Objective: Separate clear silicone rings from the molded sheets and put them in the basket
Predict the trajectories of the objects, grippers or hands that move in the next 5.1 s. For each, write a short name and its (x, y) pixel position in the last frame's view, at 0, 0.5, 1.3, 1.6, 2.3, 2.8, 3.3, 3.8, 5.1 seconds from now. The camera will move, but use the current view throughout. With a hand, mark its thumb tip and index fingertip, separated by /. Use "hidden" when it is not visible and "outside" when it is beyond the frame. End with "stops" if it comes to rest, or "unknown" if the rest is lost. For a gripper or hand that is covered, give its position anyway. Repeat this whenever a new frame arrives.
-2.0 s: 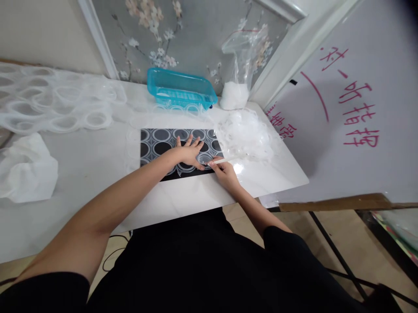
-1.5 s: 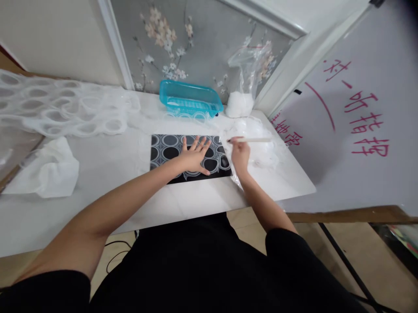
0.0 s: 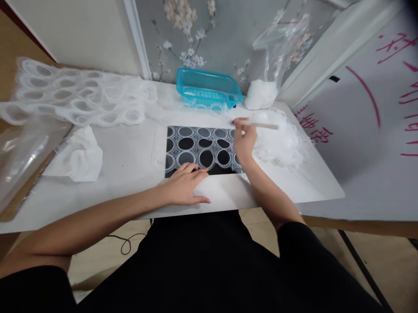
white-handled pick tool: (257, 124) (211, 152) (215, 119) (212, 130) (218, 136) (216, 135) (219, 134) (215, 137) (179, 147)
left hand: (210, 203)/(209, 176) (205, 197)/(192, 178) (205, 198)/(191, 181) (194, 174)/(186, 170) (158, 138)/(166, 141) (186, 163)/(186, 154) (164, 138)/(163, 146) (182, 155)/(177, 150) (152, 177)/(167, 173)
right hand: (235, 126)/(227, 127) (194, 161)/(190, 165) (195, 119)/(188, 122) (201, 130)/(197, 134) (201, 139)/(198, 145) (200, 139)/(196, 145) (203, 135)/(199, 141) (200, 146)/(193, 149) (166, 162)/(166, 165)

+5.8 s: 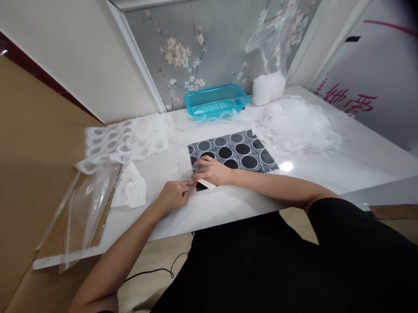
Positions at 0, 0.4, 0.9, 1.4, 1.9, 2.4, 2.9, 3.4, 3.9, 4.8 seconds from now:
white-handled pick tool: (205, 183) (239, 135) (315, 139) (294, 143) (200, 149) (201, 150) (203, 166) (225, 137) (222, 147) (239, 143)
left hand: (185, 191)/(198, 188) (198, 180)/(206, 160) (282, 110)/(283, 105) (241, 147)/(238, 134) (207, 192)/(206, 178) (206, 193)/(207, 179) (208, 199)/(208, 180) (210, 193)/(209, 176) (213, 194)/(210, 172) (220, 187)/(217, 167)
right hand: (196, 176)/(193, 179) (220, 144)/(217, 151) (295, 133)/(285, 138) (272, 148)/(263, 154) (191, 157)/(198, 164) (192, 162)/(193, 166) (193, 170)/(191, 171) (209, 144)/(210, 149) (208, 157)/(208, 161) (228, 149)/(227, 152)

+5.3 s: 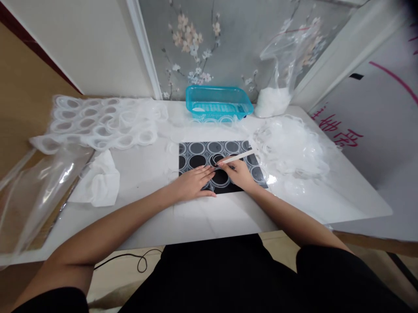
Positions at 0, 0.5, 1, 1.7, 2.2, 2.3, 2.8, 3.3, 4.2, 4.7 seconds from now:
white-handled pick tool: (236, 157) (224, 178) (253, 157) (284, 146) (273, 149) (277, 148) (249, 156) (306, 113) (318, 84) (335, 89)
clear silicone ring: hidden hidden hidden hidden hidden hidden hidden hidden (219, 159) (211, 163)
left hand: (215, 197)/(214, 173) (214, 201)/(214, 172) (233, 189)/(227, 170) (236, 188)/(231, 171) (233, 167)/(232, 163) (233, 174)/(233, 169) (231, 179)/(231, 171) (232, 180)/(232, 173) (208, 145)/(218, 143) (191, 147)/(202, 134)
right hand: (219, 163)/(217, 166) (216, 170)/(212, 171) (241, 160)/(237, 162) (258, 145)/(252, 150) (265, 145)/(256, 149) (270, 143)/(257, 147) (238, 157)/(235, 160) (272, 119)/(261, 122) (269, 108)/(251, 123) (267, 116)/(248, 125)

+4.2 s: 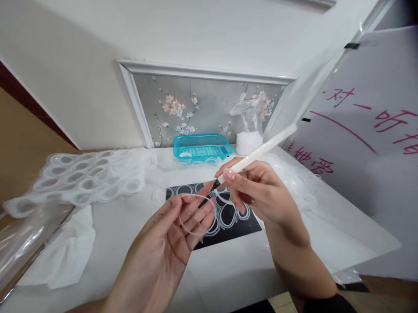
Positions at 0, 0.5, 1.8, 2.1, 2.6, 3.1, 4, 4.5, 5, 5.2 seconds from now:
white-handled pick tool: (256, 154) (264, 161) (319, 153) (324, 171) (265, 189) (255, 194) (290, 148) (278, 142) (275, 147) (268, 148)
clear silicone ring: (197, 215) (185, 224) hidden hidden hidden hidden hidden hidden hidden hidden
small bunch of clear silicone rings: hidden hidden hidden hidden hidden hidden hidden (216, 193) (215, 207) (214, 207)
left hand: (186, 200)/(194, 199) (167, 207)/(175, 197) (167, 202)/(184, 190) (220, 203)/(226, 199) (246, 222)/(240, 204) (250, 232)/(243, 207) (254, 241)/(245, 211) (187, 178)/(204, 203) (192, 203)/(195, 219) (192, 201)/(197, 216)
right hand: (226, 172)/(217, 181) (225, 179)/(214, 185) (275, 157)/(269, 158) (301, 173)/(301, 175) (247, 192)/(243, 197) (247, 196)/(243, 202) (271, 156)/(265, 157) (245, 154)/(232, 163) (245, 160)/(228, 168) (243, 160)/(225, 169)

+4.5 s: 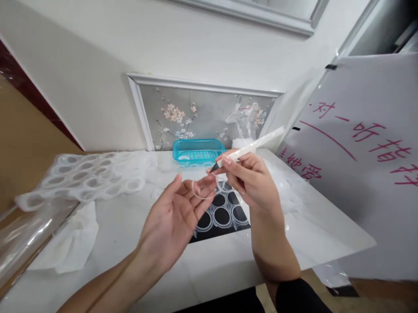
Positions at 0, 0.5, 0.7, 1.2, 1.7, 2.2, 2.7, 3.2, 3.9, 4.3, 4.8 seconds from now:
white-handled pick tool: (249, 148) (248, 152) (244, 152) (228, 159) (218, 167) (219, 169) (223, 172) (223, 178) (186, 209) (181, 211) (178, 239)
small bunch of clear silicone rings: (204, 185) (203, 195) (202, 196) (203, 179) (177, 186) (206, 198) (191, 193) (190, 197) hidden hidden hidden
left hand: (183, 174)/(194, 192) (186, 194)/(187, 203) (186, 192)/(189, 201) (193, 183)/(194, 176) (188, 191)/(174, 174) (199, 193)/(206, 195) (173, 188)/(189, 192) (174, 201)/(196, 185) (161, 256)/(165, 249) (160, 254)/(164, 245) (161, 254)/(166, 248)
right hand: (226, 156)/(217, 163) (226, 160)/(214, 167) (224, 160)/(213, 168) (217, 158)/(207, 164) (215, 160)/(207, 168) (217, 161)/(200, 176) (221, 170)/(209, 185) (224, 183)/(210, 199) (169, 227)/(167, 230) (166, 232)/(165, 235) (167, 218)/(163, 219)

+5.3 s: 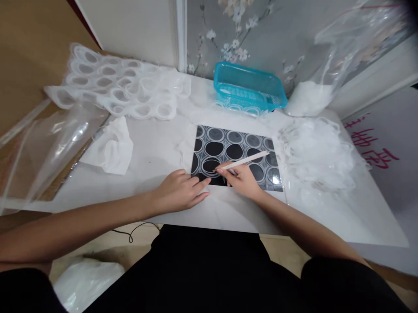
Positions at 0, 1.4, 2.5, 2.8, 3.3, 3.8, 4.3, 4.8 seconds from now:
white-handled pick tool: (242, 161) (260, 181) (274, 192) (344, 157) (296, 180) (355, 149) (323, 169) (319, 167)
molded silicone ring sheet: (235, 156) (235, 156) (235, 156) (240, 154) (239, 153) (240, 136) (242, 142) (247, 143)
left hand: (207, 193)/(209, 179) (234, 196)/(230, 177) (255, 201)/(249, 180) (258, 198)/(246, 182) (272, 198)/(266, 179) (273, 198)/(270, 179) (275, 174)/(273, 164) (289, 168)/(282, 167)
right hand: (220, 173)/(216, 175) (240, 183)/(232, 180) (259, 185)/(251, 180) (322, 147)/(306, 149) (283, 178)/(275, 177) (311, 149)/(301, 148) (316, 166)/(307, 165) (307, 165)/(297, 165)

